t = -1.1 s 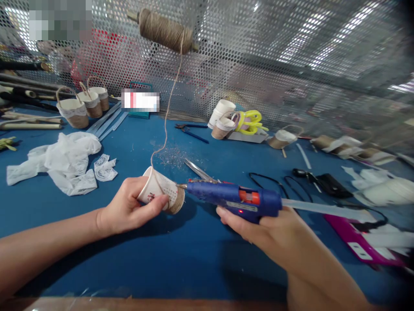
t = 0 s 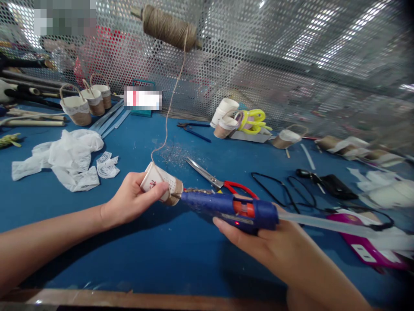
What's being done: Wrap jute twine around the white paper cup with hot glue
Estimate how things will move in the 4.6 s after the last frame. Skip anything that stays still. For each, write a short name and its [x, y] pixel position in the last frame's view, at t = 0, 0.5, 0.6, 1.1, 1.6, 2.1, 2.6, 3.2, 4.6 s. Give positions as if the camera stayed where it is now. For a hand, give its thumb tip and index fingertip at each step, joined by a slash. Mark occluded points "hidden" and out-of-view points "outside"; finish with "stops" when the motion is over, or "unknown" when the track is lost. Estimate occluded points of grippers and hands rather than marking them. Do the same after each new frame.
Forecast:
white paper cup with twine wrapping: [162, 184] [165, 190] [166, 191] [165, 192] [168, 201] [170, 198] [171, 201] stops
blue hot glue gun: [233, 210] [235, 195] [232, 187] [226, 158] [229, 163] stops
jute twine strand: [167, 124] [169, 125] [170, 124] [172, 120] [174, 127] [184, 129] [182, 134] [183, 134] [183, 130]
left hand: [167, 185]/[166, 195] [166, 196]/[159, 209] [166, 197]/[157, 209] [166, 197]/[157, 211] [171, 206]/[160, 218] [176, 199]/[170, 205] [177, 203]/[177, 206] [176, 207]/[178, 208] [170, 214]/[168, 223]
right hand: [219, 220]/[218, 222] [224, 210]/[222, 211] [218, 201]/[227, 211] [222, 157]/[229, 168] [161, 179]/[153, 177] [182, 184]/[183, 184] [193, 179]/[194, 179] [193, 179]/[194, 181] [184, 182]/[185, 187]

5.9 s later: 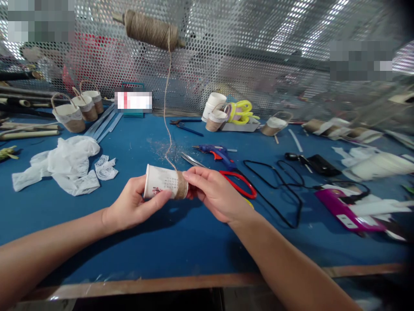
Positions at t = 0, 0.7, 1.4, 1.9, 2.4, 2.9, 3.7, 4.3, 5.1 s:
jute twine strand: [166, 124] [163, 123] [165, 124] [168, 127] [167, 129] [167, 128] [166, 126] [156, 126] [165, 123]
left hand: [169, 194]/[173, 192] [172, 190]/[169, 181] [175, 200]/[171, 194] [176, 196]/[171, 189] [177, 200]/[171, 190] [175, 199]/[169, 190] [174, 195]/[171, 185] [176, 199]/[174, 196] [169, 183]/[168, 189]
right hand: [182, 172]/[185, 183] [183, 172]/[183, 174] [169, 181]/[175, 182] [176, 175]/[180, 177] [175, 176]/[180, 179] [175, 176]/[180, 180] [192, 159]/[185, 164] [168, 177]/[163, 177] [219, 149]/[218, 150]

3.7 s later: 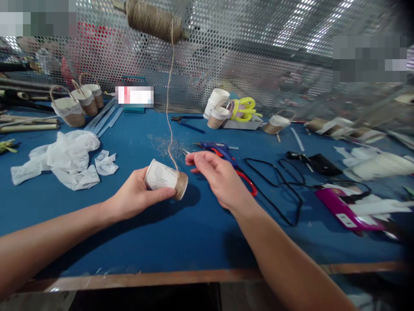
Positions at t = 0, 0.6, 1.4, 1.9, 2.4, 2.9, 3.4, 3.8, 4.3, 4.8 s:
blue hot glue gun: [218, 149] [218, 149] [218, 149] [227, 132] [216, 170] [214, 174] [214, 175] [214, 180] [215, 176] [214, 181]
jute twine strand: [168, 121] [159, 120] [167, 118] [162, 115] [161, 117] [162, 119] stops
left hand: [175, 192]/[172, 181] [178, 195]/[175, 193] [170, 179]/[169, 186] [165, 171]/[164, 179] stops
right hand: [194, 155]/[187, 160] [170, 173]/[164, 173] [221, 146]/[220, 147] [221, 151]/[222, 148] [204, 183]/[210, 191] [203, 187]/[213, 197] [203, 188]/[216, 197] [206, 194]/[221, 209] [204, 189]/[215, 200] [209, 194]/[206, 198]

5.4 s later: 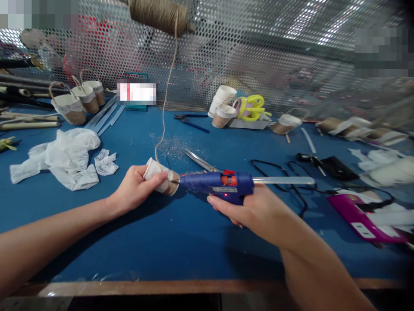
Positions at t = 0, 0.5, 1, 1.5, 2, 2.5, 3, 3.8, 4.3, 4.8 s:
blue hot glue gun: [220, 185] [221, 180] [220, 176] [221, 175] [225, 180] [225, 181] [225, 183] [221, 188] [224, 181] [223, 176]
left hand: [167, 174]/[168, 181] [168, 176]/[164, 187] [167, 179]/[163, 188] [167, 180]/[163, 189] [167, 180]/[163, 189] [167, 180]/[164, 188] [167, 180]/[165, 191] [168, 178]/[168, 186] [167, 177]/[166, 186] [167, 183]/[163, 193]
right hand: [209, 199]/[221, 211] [206, 192]/[218, 201] [207, 190]/[222, 201] [206, 188]/[220, 199] [210, 194]/[222, 202] [210, 196]/[224, 204] [210, 199]/[224, 205] [208, 204]/[226, 215] [210, 195]/[223, 205] [210, 190]/[221, 200]

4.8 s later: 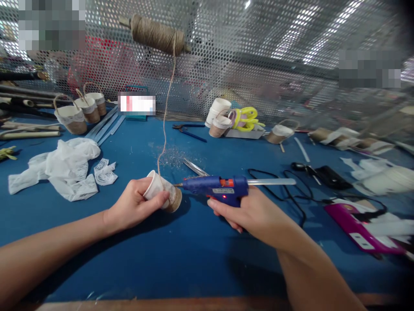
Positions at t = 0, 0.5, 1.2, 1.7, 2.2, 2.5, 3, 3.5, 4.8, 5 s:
white paper cup with twine wrapping: [163, 192] [162, 190] [163, 197] [166, 194] [169, 203] [170, 204] [170, 205] [169, 204] [161, 186] [162, 186]
blue hot glue gun: [219, 188] [230, 162] [221, 163] stops
jute twine strand: [164, 127] [164, 124] [161, 122] [170, 124] [176, 131] [177, 132] [175, 131] [174, 132] [164, 130] [165, 130]
left hand: [166, 193]/[162, 204] [163, 195]/[156, 210] [166, 202]/[161, 215] [173, 194]/[175, 194] [174, 203]/[176, 204] [174, 209]/[173, 214] [171, 214]/[158, 231] [170, 213]/[161, 228] [165, 186]/[169, 187] [164, 188]/[171, 188]
right hand: [208, 201]/[219, 211] [219, 170]/[224, 177] unknown

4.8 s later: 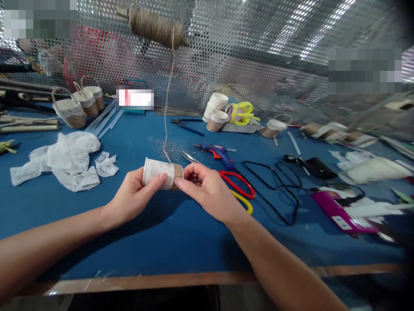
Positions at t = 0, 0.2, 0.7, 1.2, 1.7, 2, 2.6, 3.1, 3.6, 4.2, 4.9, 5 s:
white paper cup with twine wrapping: [163, 175] [164, 175] [167, 174] [165, 171] [166, 172] [167, 173] [168, 189] [168, 194] [165, 184] [164, 178] [162, 169] [162, 168]
blue hot glue gun: [218, 152] [218, 152] [218, 152] [218, 152] [218, 152] [218, 152] [218, 152] [218, 152] [219, 147] [220, 144] [218, 172] [218, 173]
jute twine strand: [165, 121] [166, 121] [167, 120] [165, 120] [165, 119] [170, 122] [164, 121] [164, 123] [156, 119] [154, 118] stops
left hand: [166, 175]/[170, 176] [166, 176]/[172, 177] [169, 186]/[174, 180] [170, 180]/[171, 173] [171, 185]/[171, 179] [170, 187]/[172, 178] [174, 187]/[164, 198] [170, 183]/[162, 196] [166, 177]/[165, 188] [162, 176]/[166, 183] [160, 171]/[162, 182] [160, 172]/[163, 182]
right hand: [176, 179]/[184, 183] [176, 180]/[185, 184] [183, 172]/[189, 177] [180, 178]/[186, 177] [179, 178]/[188, 179] [181, 172]/[186, 172] [178, 174]/[167, 175] [178, 184]/[158, 178] [206, 156]/[193, 151] [222, 155]/[221, 151] [204, 183]/[209, 190] [204, 184]/[207, 188]

